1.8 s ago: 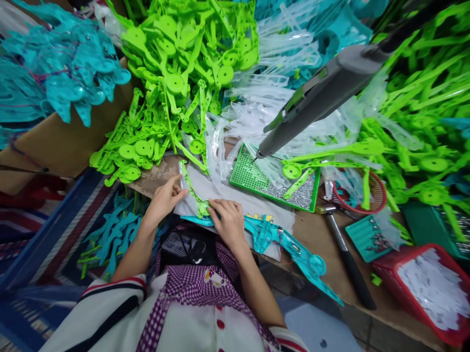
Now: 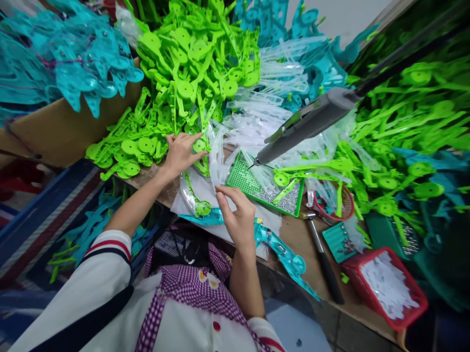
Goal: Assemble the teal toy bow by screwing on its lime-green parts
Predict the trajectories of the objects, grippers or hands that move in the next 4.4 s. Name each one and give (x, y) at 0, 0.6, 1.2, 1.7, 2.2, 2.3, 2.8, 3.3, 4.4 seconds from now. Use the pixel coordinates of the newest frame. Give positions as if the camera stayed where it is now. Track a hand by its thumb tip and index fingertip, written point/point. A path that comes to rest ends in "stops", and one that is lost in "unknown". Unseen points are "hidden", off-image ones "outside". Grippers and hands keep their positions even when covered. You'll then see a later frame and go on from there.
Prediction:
grey electric screwdriver: (307, 124) (307, 124) (307, 124) (307, 124) (307, 124) (307, 124) (307, 124) (290, 131) (303, 137)
lime-green limb cover: (202, 135) (211, 192) (191, 191) (192, 191) (191, 193) (191, 193) (194, 194) (196, 196) (196, 197)
left hand: (207, 151)/(202, 136) (196, 208)/(200, 198) (181, 177)/(187, 169) (183, 176)/(187, 169) (185, 177)/(187, 172) (184, 177)/(187, 172) (186, 180)/(188, 173) stops
right hand: (220, 192)/(214, 185) (214, 214)/(213, 193) (202, 213)/(191, 197) (198, 211)/(190, 196) (201, 215)/(195, 207) (201, 215)/(195, 207) (217, 217)/(212, 199) (256, 137)/(256, 136) (279, 136)/(264, 131)

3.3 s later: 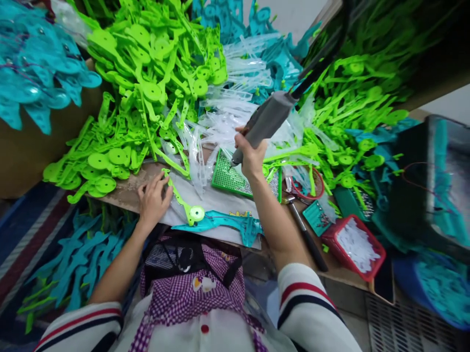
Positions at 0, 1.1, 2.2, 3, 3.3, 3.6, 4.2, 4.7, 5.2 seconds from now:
grey electric screwdriver: (264, 125) (275, 129) (156, 128) (260, 140) (261, 141) (263, 142) (239, 157) (184, 168) (227, 159)
clear plastic blade: (178, 209) (178, 209) (178, 209) (171, 200) stops
left hand: (170, 187)/(171, 179) (171, 188)/(172, 180) (171, 187)/(173, 178) (180, 208)/(181, 198) (196, 231)/(199, 215) (193, 229)/(197, 214) stops
right hand: (233, 134)/(233, 133) (254, 131)/(240, 128) (137, 138)/(147, 146) (238, 137)/(235, 141) (242, 141)/(238, 144) (243, 142)/(238, 146) (210, 164)/(200, 159) (158, 183)/(166, 181) unknown

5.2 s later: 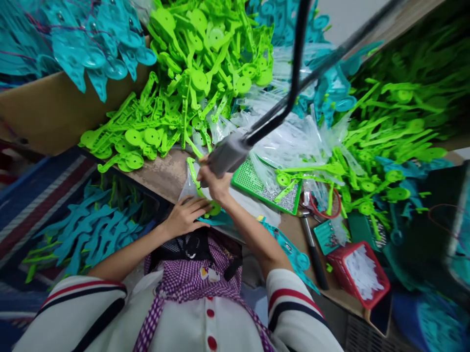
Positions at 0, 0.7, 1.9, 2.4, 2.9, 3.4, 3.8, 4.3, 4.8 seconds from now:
teal toy bow body: (268, 233) (263, 233) (265, 223) (259, 225) (260, 224) (262, 223) (253, 219) (252, 221) (242, 217)
grey electric screwdriver: (263, 159) (309, 154) (298, 160) (316, 183) (228, 175) (264, 182) (295, 189) (291, 163) (277, 153)
lime-green limb cover: (198, 188) (199, 186) (198, 180) (197, 179) (195, 176) (193, 174) (207, 191) (208, 193) (208, 194)
left hand: (207, 224)/(211, 209) (219, 204)/(216, 204) (216, 196)/(214, 195) (215, 196)/(212, 195) unknown

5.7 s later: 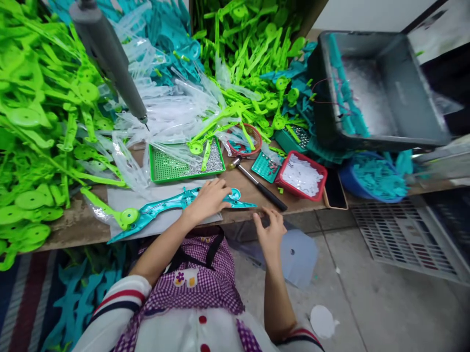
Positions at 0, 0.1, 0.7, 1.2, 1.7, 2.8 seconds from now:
left hand: (231, 203)/(231, 195) (228, 203)/(227, 198) (225, 203)/(226, 197) (251, 198)/(255, 185) (247, 196)/(254, 182) (219, 160)/(220, 168)
right hand: (254, 211)/(257, 207) (254, 214)/(254, 211) (258, 201)/(258, 205) (245, 193)/(238, 192) (246, 197)/(242, 198) (270, 138)/(264, 140)

